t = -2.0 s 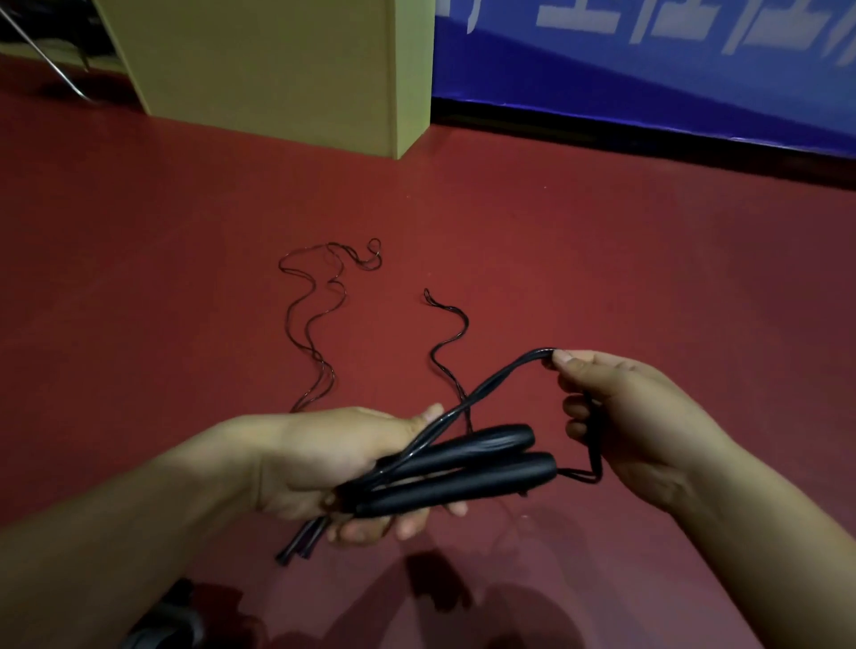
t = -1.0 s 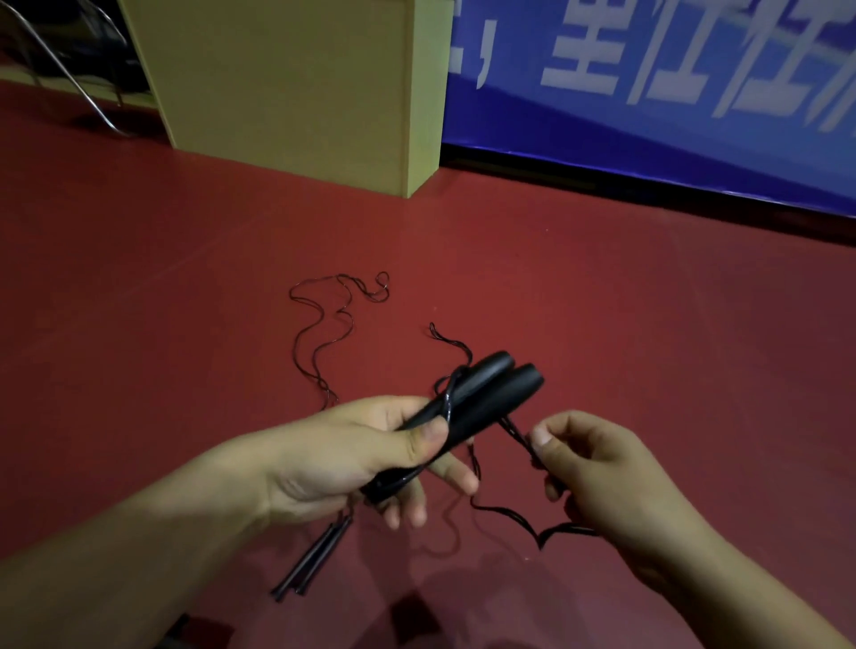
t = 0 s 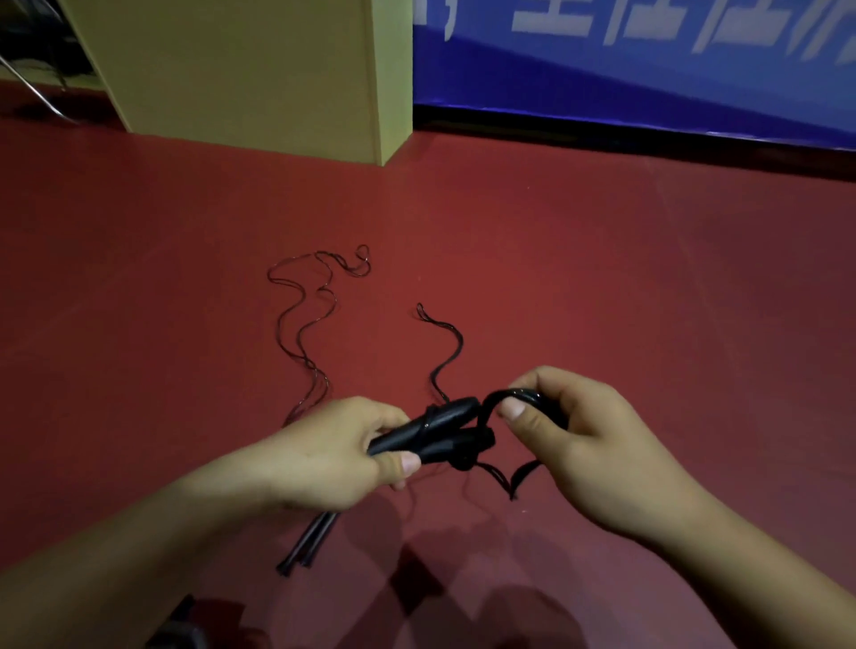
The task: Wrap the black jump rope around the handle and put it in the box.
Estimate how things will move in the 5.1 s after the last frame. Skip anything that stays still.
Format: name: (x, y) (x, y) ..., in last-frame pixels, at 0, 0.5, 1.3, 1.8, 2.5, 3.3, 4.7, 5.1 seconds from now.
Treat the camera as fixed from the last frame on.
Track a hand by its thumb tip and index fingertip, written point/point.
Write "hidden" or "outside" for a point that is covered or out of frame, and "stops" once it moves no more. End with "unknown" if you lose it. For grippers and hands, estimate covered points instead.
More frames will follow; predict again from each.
black jump rope with thick handles: (425, 436) (459, 489) (432, 409) (414, 396) (436, 455) (471, 494) (435, 404) (437, 436)
left hand: (419, 457)/(416, 465) (445, 517)/(452, 512) (428, 424)/(445, 425) (410, 407)/(421, 409) (437, 467)/(433, 471) (456, 508)/(448, 523) (434, 419)/(441, 423) (435, 453)/(431, 454)
right hand: (504, 401)/(505, 423) (499, 417)/(509, 407) (466, 477)/(458, 492) (461, 473)/(498, 505) (491, 445)/(500, 483) (499, 426)/(505, 430) (510, 421)/(499, 450) (496, 448)/(503, 475)

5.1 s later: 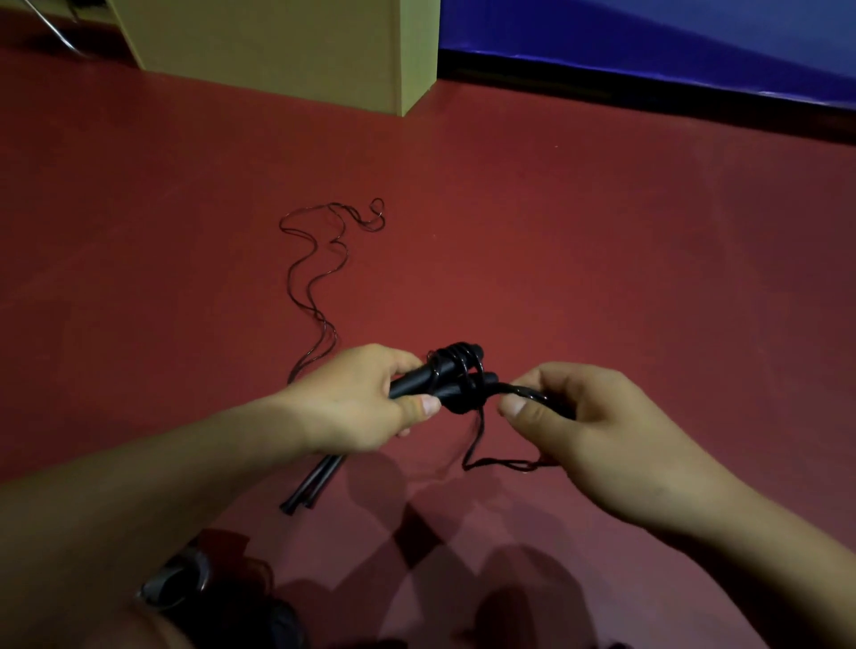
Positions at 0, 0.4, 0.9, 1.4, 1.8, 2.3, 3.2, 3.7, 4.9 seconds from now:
black jump rope with thick handles: (441, 380) (488, 460) (508, 460) (484, 355) (446, 311) (445, 327) (461, 420) (505, 447) (440, 305)
left hand: (438, 398)/(435, 400) (476, 478)/(463, 479) (495, 489)/(494, 488) (482, 368)/(501, 383) (448, 324)/(453, 346) (450, 334)/(445, 358) (443, 430)/(418, 432) (479, 471)/(475, 469) (431, 319)/(428, 359)
right hand: (503, 393)/(509, 421) (509, 381)/(510, 403) (524, 375)/(532, 368) (497, 376)/(487, 401) (467, 423)/(466, 433) (489, 393)/(495, 436) (529, 356)/(516, 390) (531, 348)/(532, 379) (475, 404)/(472, 425)

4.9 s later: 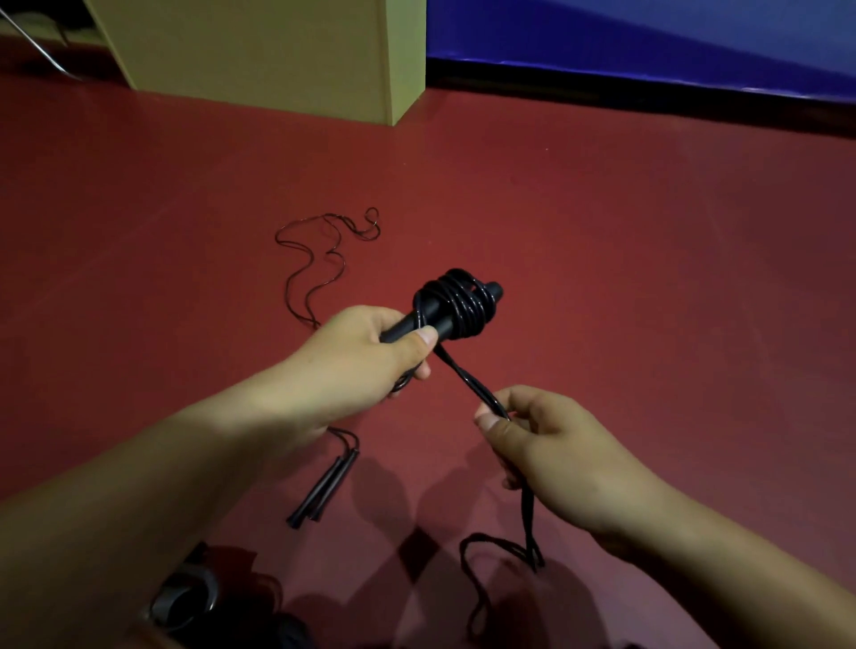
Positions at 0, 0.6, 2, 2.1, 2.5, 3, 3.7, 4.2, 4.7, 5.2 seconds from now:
black jump rope with thick handles: (439, 313) (414, 328) (527, 440) (528, 414) (483, 332) (455, 322) (444, 346) (459, 414) (498, 463) (545, 460)
left hand: (430, 327)/(429, 366) (406, 342)/(392, 352) (473, 450)/(511, 442) (476, 433)/(509, 433) (460, 357)/(468, 366) (438, 340)/(442, 349) (433, 358)/(414, 365) (446, 427)/(435, 414) (475, 471)/(479, 463) (492, 469)/(494, 468)
right hand: (478, 410)/(476, 431) (489, 393)/(497, 428) (510, 389)/(511, 388) (503, 415)/(496, 408) (477, 395)/(468, 441) (469, 416)/(466, 429) (486, 388)/(486, 447) (495, 393)/(484, 431) (494, 391)/(516, 413) (518, 374)/(519, 372)

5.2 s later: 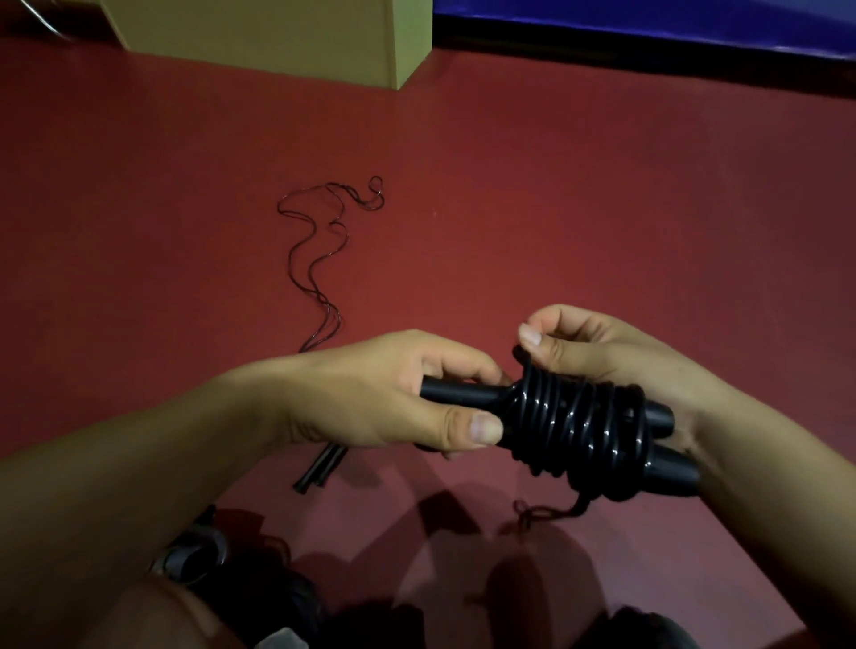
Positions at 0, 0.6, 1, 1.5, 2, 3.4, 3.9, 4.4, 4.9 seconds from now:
black jump rope with thick handles: (551, 426) (517, 301) (478, 300) (466, 311) (467, 350) (532, 455) (553, 364) (546, 300) (479, 287)
left hand: (497, 434)/(499, 433) (481, 318)/(468, 345) (459, 309)/(443, 337) (446, 314)/(420, 333) (451, 349)/(429, 354) (493, 444)/(474, 444) (487, 369)/(496, 381) (489, 322)/(498, 329) (458, 298)/(449, 324)
right hand: (525, 339)/(526, 337) (507, 331)/(498, 366) (493, 353)/(489, 379) (481, 366)/(493, 401) (491, 343)/(509, 414) (517, 380)/(510, 378) unknown

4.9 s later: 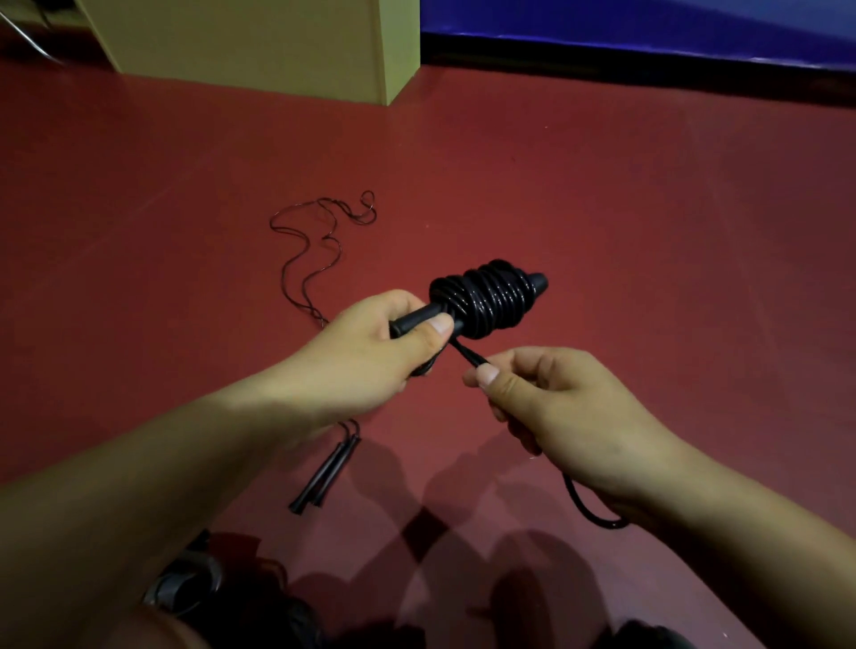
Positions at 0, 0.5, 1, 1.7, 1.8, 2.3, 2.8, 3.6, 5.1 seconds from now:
black jump rope with thick handles: (471, 304) (437, 318) (447, 332) (506, 458) (514, 459) (516, 414) (490, 377) (444, 399) (434, 413)
left hand: (450, 316)/(441, 341) (423, 324)/(403, 335) (430, 336)/(402, 352) (474, 446)/(481, 445) (475, 441)/(482, 440) (471, 393)/(485, 361) (503, 347)/(519, 335) (498, 329)/(493, 376) (501, 344)/(490, 381)
right hand: (474, 366)/(474, 398) (478, 374)/(483, 406) (516, 326)/(534, 361) (502, 367)/(510, 389) (500, 370)/(511, 394) (512, 346)/(511, 374) (509, 344)/(507, 360) (503, 370)/(477, 389) (522, 319)/(512, 346)

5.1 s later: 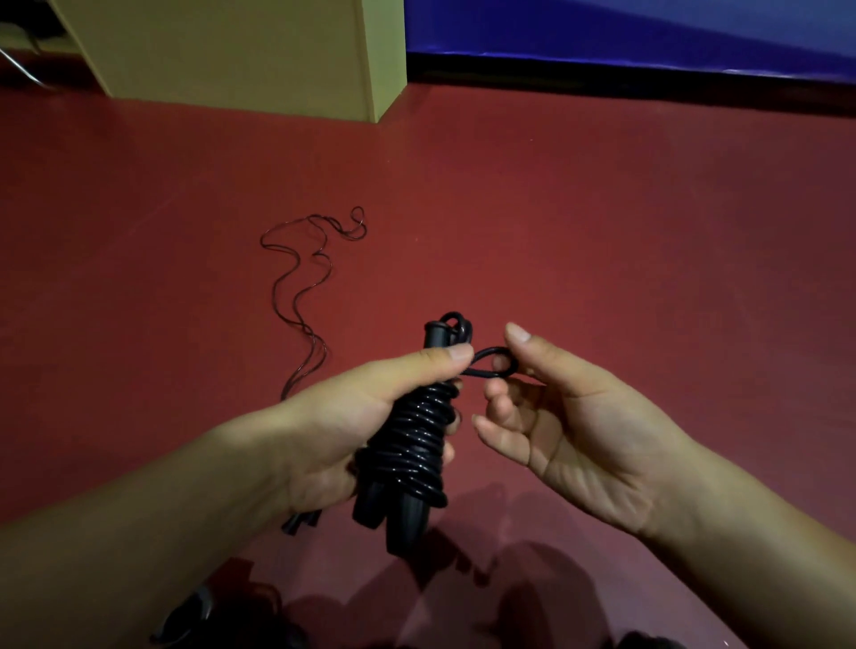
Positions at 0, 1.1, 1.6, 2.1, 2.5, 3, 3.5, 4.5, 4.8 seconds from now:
black jump rope with thick handles: (415, 431) (432, 447) (420, 470) (424, 477) (428, 465) (420, 452) (422, 461) (412, 404) (358, 427)
left hand: (477, 360)/(472, 396) (469, 360)/(498, 392) (487, 407)/(502, 428) (487, 401)/(496, 440) (486, 394)/(479, 424) (476, 387)/(439, 421) (480, 392)/(448, 424) (469, 395)/(408, 425) (421, 358)/(362, 409)
right hand: (499, 335)/(490, 362) (491, 345)/(494, 344) (477, 365)/(460, 365) (488, 344)/(490, 380) (497, 333)/(500, 381) (485, 344)/(483, 388) (472, 368)/(474, 379) (456, 362)/(446, 390) (418, 327)/(413, 335)

